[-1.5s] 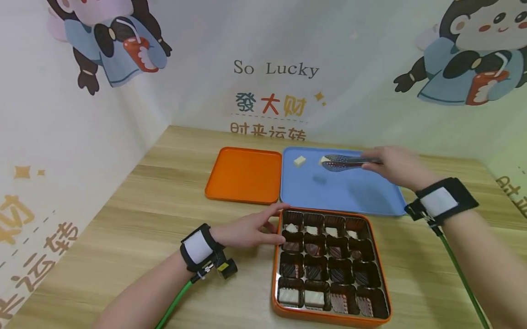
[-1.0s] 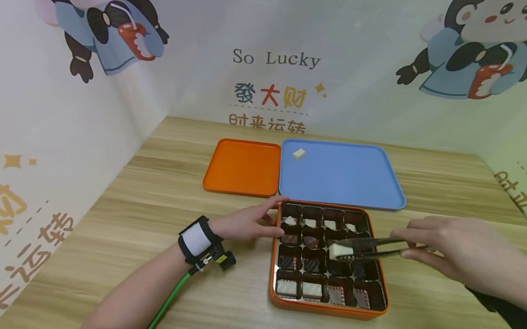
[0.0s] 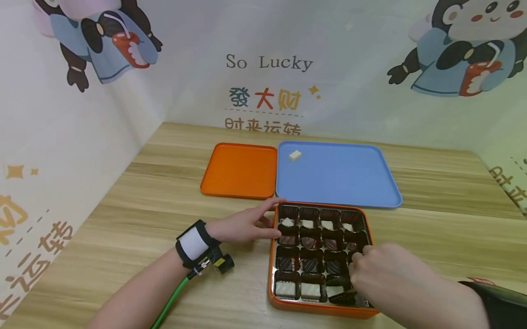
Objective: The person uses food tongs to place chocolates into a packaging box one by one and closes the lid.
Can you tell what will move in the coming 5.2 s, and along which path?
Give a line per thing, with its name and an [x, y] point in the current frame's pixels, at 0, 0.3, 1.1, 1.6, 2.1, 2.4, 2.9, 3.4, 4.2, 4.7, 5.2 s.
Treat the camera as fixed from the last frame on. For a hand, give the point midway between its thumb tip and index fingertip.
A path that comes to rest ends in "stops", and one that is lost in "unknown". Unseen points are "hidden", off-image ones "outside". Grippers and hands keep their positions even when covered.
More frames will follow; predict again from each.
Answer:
metal food tongs: [348, 291] [348, 292] [336, 155] [309, 145] [309, 149] [312, 149] [317, 152] [337, 154] [405, 284] [379, 289] [376, 293]
white rectangular chocolate: [295, 155] [295, 155] [295, 155] [295, 155] [295, 155] [299, 155] [298, 156] [309, 155] [369, 290] [362, 293] [362, 297]
right hand: [357, 272] [358, 271] [333, 157] [306, 145] [306, 146] [310, 146] [315, 150] [335, 155] [404, 275] [386, 273] [380, 276]

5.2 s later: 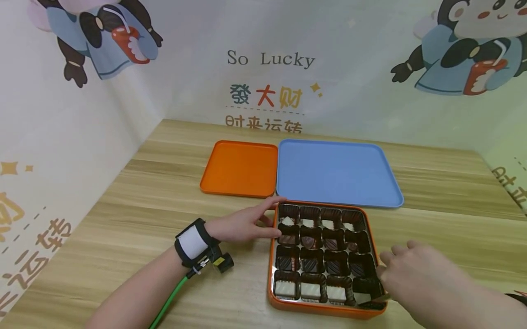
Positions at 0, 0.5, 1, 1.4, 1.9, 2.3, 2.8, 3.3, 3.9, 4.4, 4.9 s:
metal food tongs: [377, 294] [400, 234] [377, 182] [376, 185] [386, 194] stops
orange square box lid: [240, 169] [240, 169] [240, 169] [240, 169] [240, 169] [240, 169] [240, 169] [239, 172] [234, 166] [275, 188] [322, 220]
left hand: [277, 211] [276, 211] [276, 211] [277, 211] [273, 210] [223, 166] [203, 171] [201, 172] [201, 164] [228, 181] [261, 201]
right hand: [381, 277] [394, 222] [373, 185] [370, 190] [376, 189] [379, 192] [381, 197] [383, 200] [384, 201] [357, 195] [357, 214]

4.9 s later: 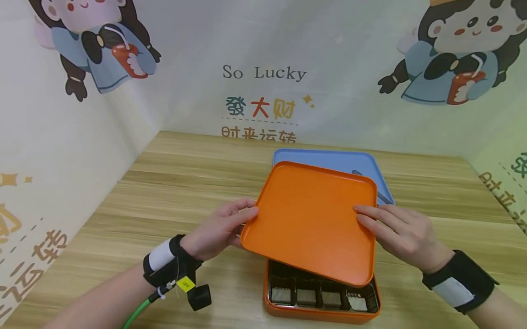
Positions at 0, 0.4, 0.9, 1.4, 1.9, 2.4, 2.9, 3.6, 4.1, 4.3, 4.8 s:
orange square box lid: [313, 222] [345, 197] [325, 227] [323, 253] [321, 258] [322, 257] [319, 257] stops
left hand: [255, 207] [262, 195] [268, 210] [271, 229] [269, 233] [271, 245] [267, 258] [267, 243] [273, 208] stops
right hand: [348, 217] [365, 212] [351, 217] [343, 228] [345, 236] [350, 248] [349, 267] unknown

